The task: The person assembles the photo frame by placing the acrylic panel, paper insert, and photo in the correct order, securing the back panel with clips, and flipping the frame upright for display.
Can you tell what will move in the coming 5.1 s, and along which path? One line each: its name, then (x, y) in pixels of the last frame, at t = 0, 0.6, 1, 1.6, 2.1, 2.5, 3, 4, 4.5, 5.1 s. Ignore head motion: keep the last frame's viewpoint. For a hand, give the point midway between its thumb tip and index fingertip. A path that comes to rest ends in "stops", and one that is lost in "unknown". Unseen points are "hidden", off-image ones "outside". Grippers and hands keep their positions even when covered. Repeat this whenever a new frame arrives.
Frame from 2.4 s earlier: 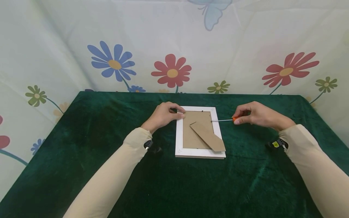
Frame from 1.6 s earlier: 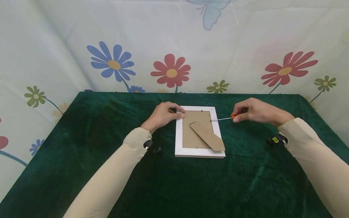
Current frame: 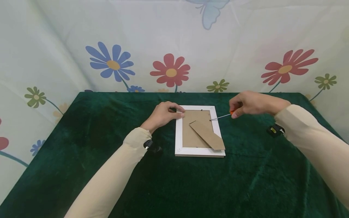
orange-handled screwdriver: (231, 114) (230, 112) (231, 113) (232, 115) (229, 113) (223, 110) (221, 111) (223, 112) stops
right hand: (226, 116) (225, 115) (226, 116) (227, 118) (223, 115) (218, 112) stops

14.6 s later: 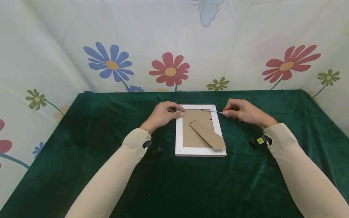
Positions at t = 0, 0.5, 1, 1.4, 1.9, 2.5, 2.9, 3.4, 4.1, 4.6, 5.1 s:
orange-handled screwdriver: (223, 112) (223, 113) (222, 113) (222, 113) (223, 113) (223, 113) (221, 108) (214, 113) (205, 112) stops
right hand: (219, 113) (219, 114) (218, 115) (219, 115) (219, 115) (219, 115) (217, 111) (209, 114) (201, 113) stops

